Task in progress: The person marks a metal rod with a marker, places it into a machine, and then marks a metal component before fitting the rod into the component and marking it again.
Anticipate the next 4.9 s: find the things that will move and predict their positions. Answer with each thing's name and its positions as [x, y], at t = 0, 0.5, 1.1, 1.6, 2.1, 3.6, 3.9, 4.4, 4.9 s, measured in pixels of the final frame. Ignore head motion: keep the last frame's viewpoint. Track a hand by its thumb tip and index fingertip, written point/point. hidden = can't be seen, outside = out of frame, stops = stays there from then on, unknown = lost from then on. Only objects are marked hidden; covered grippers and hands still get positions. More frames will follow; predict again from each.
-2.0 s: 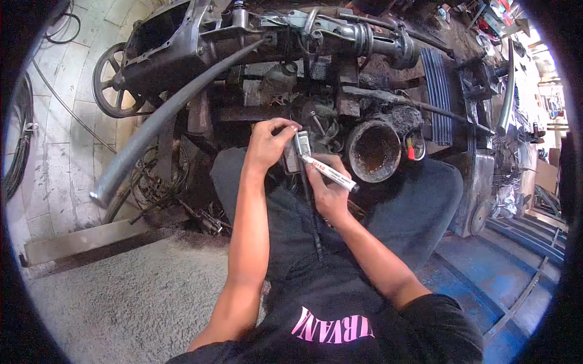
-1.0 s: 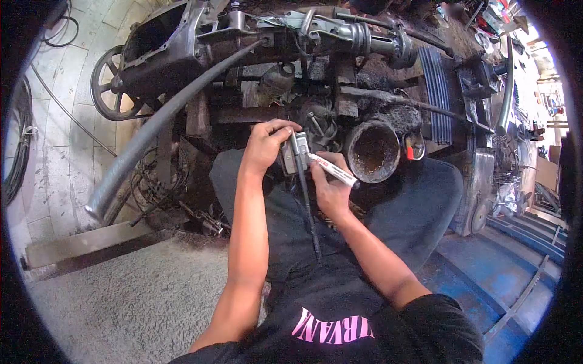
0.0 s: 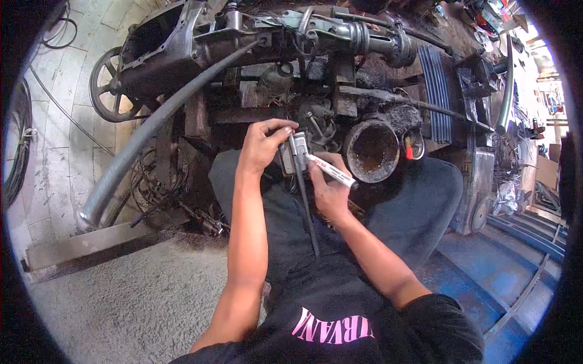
white marker pen: [332, 171] [333, 194] [355, 245] [359, 242] [338, 211] [335, 192] [315, 181] [317, 183] [316, 185]
thin dark metal rod: [304, 196] [307, 201] [276, 232] [303, 210] [309, 211] stops
left hand: [289, 131]/[295, 128] [289, 133]/[293, 127] [290, 184]/[314, 187] [309, 185]/[313, 176] [302, 185]/[297, 181] [280, 137]/[279, 132] [286, 139]/[284, 135] [288, 142]/[287, 136] [282, 144]/[286, 137]
right hand: [312, 164]/[315, 156] [317, 187]/[318, 174] [318, 229]/[329, 222] [339, 227]/[344, 219] [323, 204]/[325, 188] [320, 186]/[323, 167] [302, 180]/[307, 157] stops

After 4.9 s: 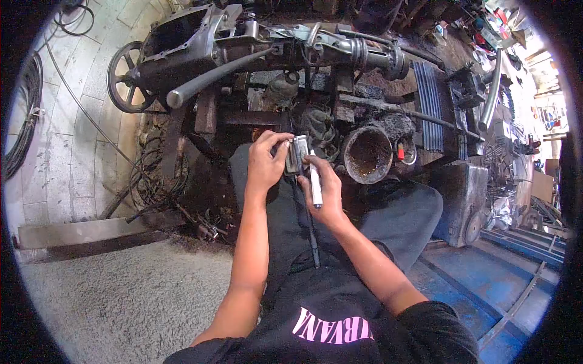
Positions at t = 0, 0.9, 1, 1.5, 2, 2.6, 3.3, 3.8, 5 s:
white marker pen: [315, 182] [315, 184] [315, 184] [315, 183] [315, 185] [312, 185] [310, 188] [339, 180] [329, 154]
right hand: [304, 178]/[309, 157] [303, 179]/[309, 159] [303, 179]/[309, 159] [304, 178]/[309, 159] [303, 179]/[308, 160] [304, 179]/[309, 160] [301, 180]/[306, 162] [322, 173]/[320, 159] [305, 157]/[309, 158]

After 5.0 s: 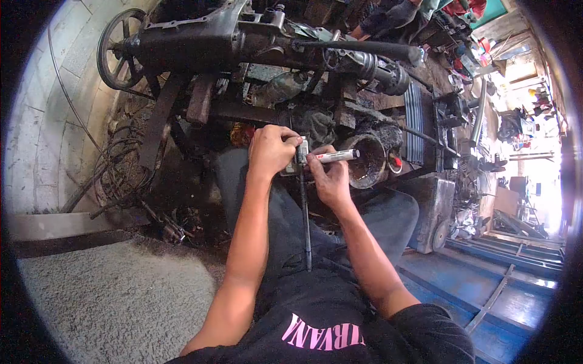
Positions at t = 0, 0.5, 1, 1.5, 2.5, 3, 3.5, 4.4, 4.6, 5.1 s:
white marker pen: [333, 157] [330, 158] [330, 158] [340, 160] [342, 182] [341, 184] [332, 196] [324, 203] [325, 204] [343, 189]
left hand: [298, 140]/[295, 136] [299, 139]/[296, 136] [299, 138]/[296, 134] [298, 140]/[297, 136] [293, 129]/[288, 128] [322, 123]/[318, 115] [313, 123]/[308, 116] [298, 141]/[299, 138] [297, 138]/[297, 134] [304, 139]/[305, 139]
right hand: [309, 158]/[312, 159] [308, 159]/[310, 161] [306, 160]/[309, 161] [314, 159]/[315, 160] [323, 174]/[324, 168] [324, 176]/[326, 168] [321, 180]/[323, 171] [305, 193]/[312, 179] [305, 195]/[313, 177] [331, 175]/[323, 169]

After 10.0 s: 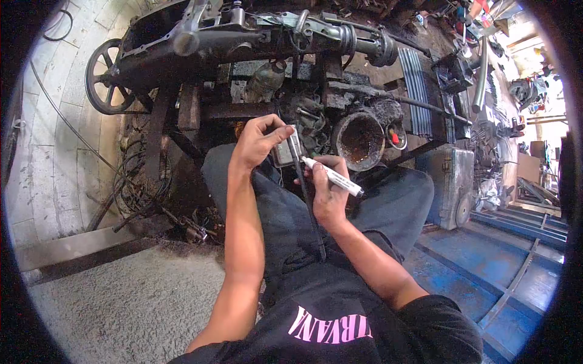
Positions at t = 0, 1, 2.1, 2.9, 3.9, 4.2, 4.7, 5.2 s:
white marker pen: [332, 177] [330, 176] [430, 204] [455, 163] [454, 180] [455, 166] [455, 160] [454, 158]
thin dark metal rod: [307, 196] [308, 196] [417, 173] [443, 169] [456, 147] [461, 124] [460, 121] [457, 116]
left hand: [292, 129]/[286, 135] [294, 130]/[285, 136] [388, 154]/[391, 155] [444, 175]/[442, 172] [451, 141]/[444, 129] [450, 138]/[441, 121] [451, 139]/[439, 120] [446, 137]/[437, 118]
right hand: [316, 163]/[315, 161] [313, 166]/[312, 162] [415, 195]/[417, 179] [447, 158]/[452, 152] [453, 170]/[461, 170] [456, 157]/[463, 159] [457, 152]/[462, 154] [453, 147]/[459, 150]

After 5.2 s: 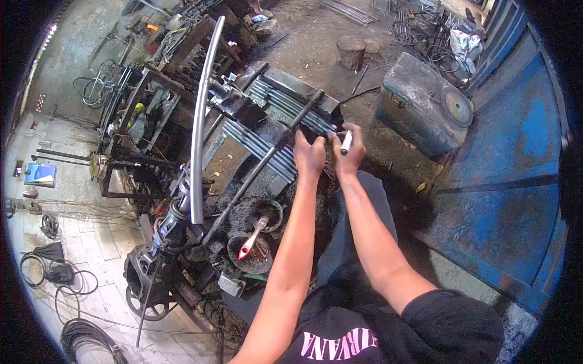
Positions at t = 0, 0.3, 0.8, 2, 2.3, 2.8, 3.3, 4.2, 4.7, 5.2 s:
white marker pen: [347, 143] [353, 143] [364, 154] [281, 181] [293, 190] [339, 211] [367, 249] [278, 302] [259, 298] [266, 304]
thin dark metal rod: hidden hidden hidden [245, 159] [251, 166] [289, 189] [308, 216] [255, 298] stops
left hand: [319, 137]/[301, 128] [321, 139]/[302, 130] [323, 172]/[314, 150] [295, 249]/[278, 232] [293, 250]/[277, 233] [295, 235]/[296, 221] [316, 222]/[317, 213] [262, 301]/[259, 295] [228, 303]/[226, 301] [211, 265]/[211, 266]
right hand: [333, 136]/[344, 128] [337, 137]/[347, 129] [349, 143]/[348, 141] [290, 192]/[278, 188] [297, 195]/[288, 183] [329, 208]/[335, 207] [351, 249]/[355, 245] [268, 304]/[271, 299] [253, 302]/[248, 293] [259, 305]/[251, 294]

